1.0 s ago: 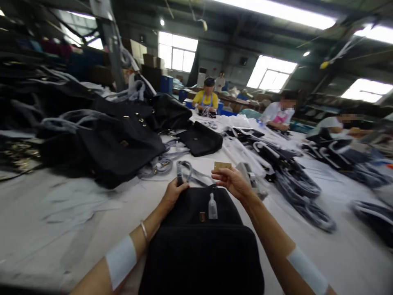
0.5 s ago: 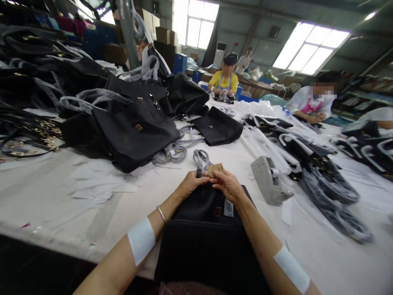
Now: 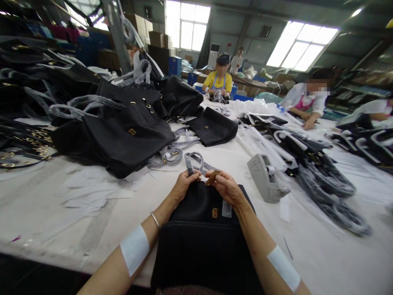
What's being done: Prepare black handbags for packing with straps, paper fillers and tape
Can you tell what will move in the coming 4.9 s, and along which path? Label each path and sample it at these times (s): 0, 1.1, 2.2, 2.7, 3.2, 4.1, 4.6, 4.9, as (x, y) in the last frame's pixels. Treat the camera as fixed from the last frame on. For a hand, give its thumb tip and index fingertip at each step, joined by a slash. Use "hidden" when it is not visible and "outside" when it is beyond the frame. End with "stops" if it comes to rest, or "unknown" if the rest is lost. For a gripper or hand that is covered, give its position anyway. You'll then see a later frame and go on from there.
brown hang tag with string: (212, 177) (195, 195) hidden (203, 191) (204, 192) (204, 183) (226, 173) (220, 171)
left hand: (199, 174)/(200, 175) (203, 178)/(200, 172) (208, 181)/(206, 182) (204, 177)/(201, 180) (204, 178)/(203, 175) stops
right hand: (217, 178)/(213, 177) (203, 179)/(205, 184) (211, 175)/(210, 178) (217, 170)/(216, 176) (204, 178)/(204, 175) (216, 170)/(214, 174) (241, 166)/(238, 168) (225, 165)/(221, 162)

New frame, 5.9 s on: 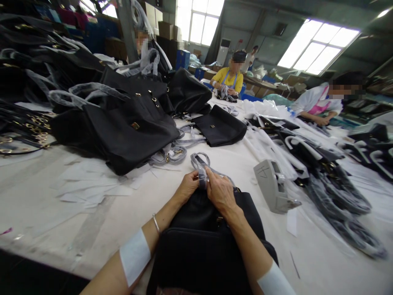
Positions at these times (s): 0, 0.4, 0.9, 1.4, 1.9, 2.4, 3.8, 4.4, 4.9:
brown hang tag with string: hidden hidden hidden (210, 188) (219, 177) (213, 185) (214, 184) (223, 179) (220, 179)
left hand: (209, 180)/(209, 174) (205, 177)/(205, 175) (198, 172)/(195, 176) (196, 168)/(191, 175) (198, 169)/(194, 175) (197, 169)/(195, 175) (196, 169)/(193, 173) (196, 169)/(193, 173) (201, 175)/(199, 182)
right hand: (210, 182)/(206, 168) (208, 181)/(202, 170) (209, 187)/(212, 183) (204, 192)/(207, 185) (218, 179)/(219, 179) (206, 190)/(207, 181) (209, 187)/(209, 179) (221, 178)/(219, 175) (221, 176)/(222, 181)

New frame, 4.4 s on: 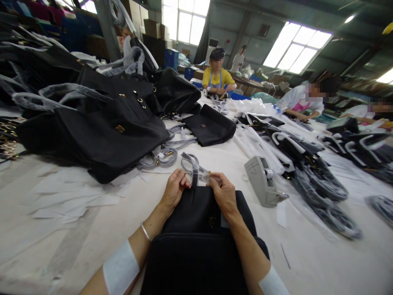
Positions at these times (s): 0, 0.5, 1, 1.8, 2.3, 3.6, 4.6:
black handbag with wrapped handles: (203, 242) (203, 242) (203, 242) (203, 237) (202, 239) (203, 232) (207, 214)
brown hang tag with string: (214, 179) (211, 179) (197, 186) (190, 183) (178, 183) hidden hidden
left hand: (186, 171)/(183, 175) (192, 177)/(190, 184) (191, 179)/(190, 188) (195, 185)/(194, 177) (178, 175)/(178, 175) (207, 176)/(204, 171) (208, 160)/(208, 154)
right hand: (211, 178)/(210, 175) (211, 177)/(213, 181) (198, 185)/(197, 184) (195, 185)/(193, 175) (199, 177)/(199, 173) (208, 183)/(206, 184) (235, 160)/(237, 152)

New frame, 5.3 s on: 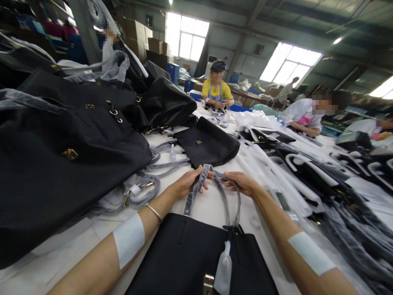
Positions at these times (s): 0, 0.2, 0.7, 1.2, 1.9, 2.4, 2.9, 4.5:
black handbag with wrapped handles: (200, 258) (201, 257) (200, 254) (199, 254) (201, 252) (199, 250) (200, 248) hidden
coiled plastic-wrapped shoulder strap: (141, 191) (141, 191) (141, 191) (141, 191) (141, 191) (141, 191) (141, 191) (206, 176)
left hand: (204, 166)/(213, 176) (207, 175)/(209, 176) (195, 177)/(197, 170) (199, 165)/(195, 170) (191, 169)/(192, 170) (188, 168)/(190, 169) (199, 173)/(199, 175) unknown
right hand: (222, 175)/(222, 179) (222, 178)/(224, 182) (216, 175)/(216, 177) (218, 176)/(218, 178) (225, 177)/(224, 178) (212, 175)/(213, 175) (219, 180)/(220, 182) (204, 171)/(201, 164)

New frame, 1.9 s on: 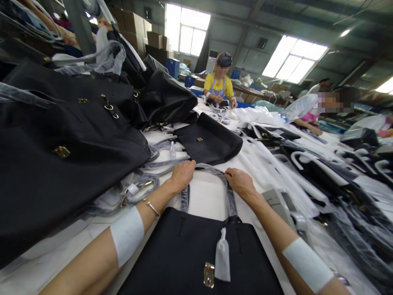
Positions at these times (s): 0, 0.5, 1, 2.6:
coiled plastic-wrapped shoulder strap: (139, 189) (139, 189) (139, 189) (208, 174)
left hand: (191, 167)/(193, 168) (188, 166)/(191, 167) (200, 171)/(200, 173) unknown
right hand: (227, 175)/(225, 177) (214, 173)/(214, 174) (221, 179)/(221, 181) (205, 170)/(202, 162)

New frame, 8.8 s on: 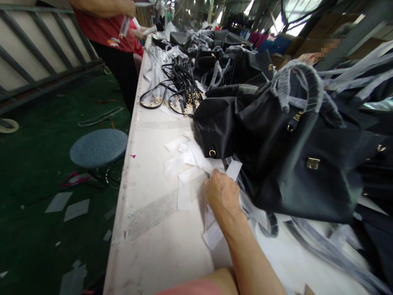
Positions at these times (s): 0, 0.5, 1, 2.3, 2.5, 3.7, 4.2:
white paper strip: (232, 172) (229, 178) hidden outside outside outside outside
right hand: (214, 181)/(215, 181) (239, 171)/(237, 174) unknown

